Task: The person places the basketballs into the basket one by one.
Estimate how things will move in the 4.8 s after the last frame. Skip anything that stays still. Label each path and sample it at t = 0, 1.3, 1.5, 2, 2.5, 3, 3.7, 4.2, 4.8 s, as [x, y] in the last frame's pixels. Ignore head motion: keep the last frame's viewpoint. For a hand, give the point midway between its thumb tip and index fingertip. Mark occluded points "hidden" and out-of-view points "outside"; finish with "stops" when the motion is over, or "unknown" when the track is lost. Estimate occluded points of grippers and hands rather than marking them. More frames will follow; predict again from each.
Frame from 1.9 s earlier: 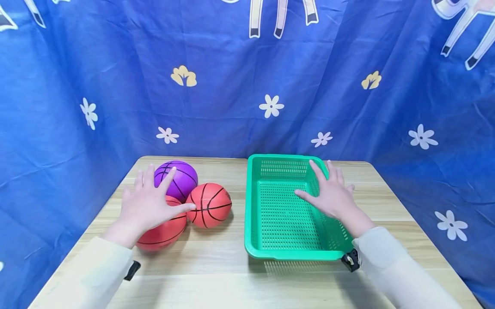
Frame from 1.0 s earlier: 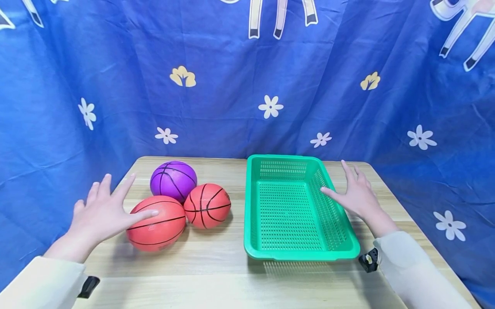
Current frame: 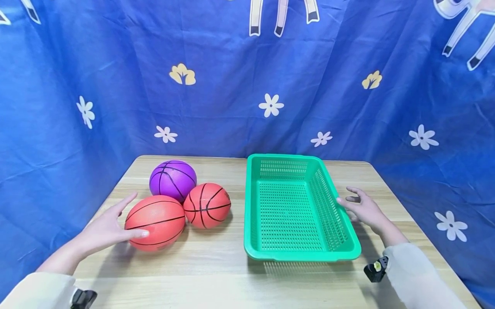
red mini basketball: [155, 223] [151, 224] [145, 222] [137, 198] [160, 173] [191, 157] [240, 152] [271, 155] [295, 166]
left hand: [126, 213] [126, 219] [117, 217] [108, 194] [133, 167] [167, 150] [220, 144] [252, 146] [277, 157]

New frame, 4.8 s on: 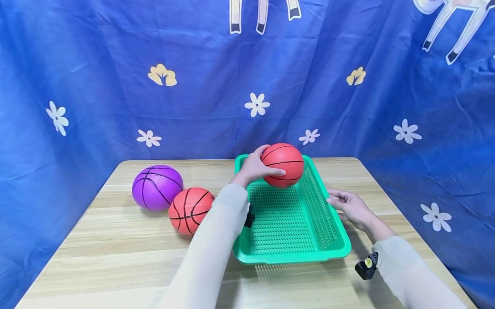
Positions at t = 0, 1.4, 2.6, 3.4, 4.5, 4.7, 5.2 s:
red mini basketball: [282, 166] [289, 185] stops
left hand: [264, 157] [272, 176] [245, 147] [173, 145] [130, 173] [131, 179] [132, 184]

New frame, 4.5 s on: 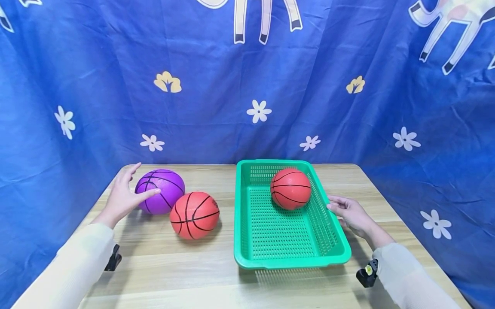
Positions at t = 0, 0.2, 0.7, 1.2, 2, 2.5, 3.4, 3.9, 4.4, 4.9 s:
purple mini basketball: [160, 191] [160, 191] [160, 192] [158, 189] [155, 163] [165, 149] [227, 157] [261, 171] [287, 196] [296, 211]
left hand: [134, 176] [135, 182] [136, 187] [134, 183] [129, 156] [139, 142] [205, 148] [240, 162] [269, 187] [279, 202]

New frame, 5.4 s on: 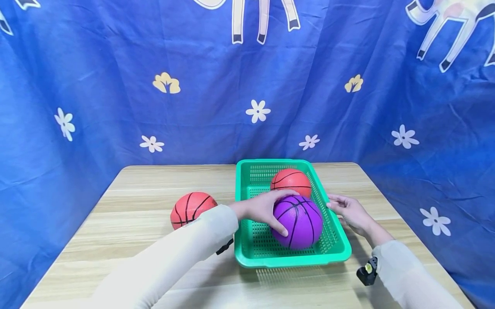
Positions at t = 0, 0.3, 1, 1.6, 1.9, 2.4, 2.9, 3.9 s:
left hand: [282, 215] [284, 221] [282, 218] [260, 186] [242, 173] [210, 171] [183, 186] [177, 210]

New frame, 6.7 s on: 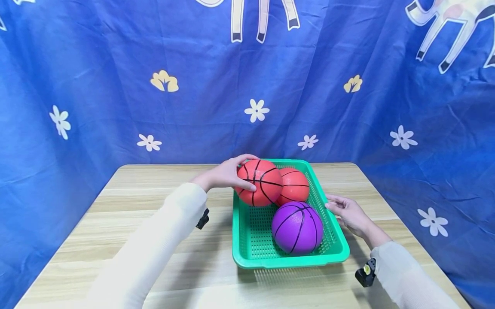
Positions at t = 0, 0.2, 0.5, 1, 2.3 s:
red mini basketball: [258, 183] [259, 188] [260, 191] [262, 191] [263, 195]
left hand: [244, 174] [246, 179] [249, 183] [248, 184] [248, 193]

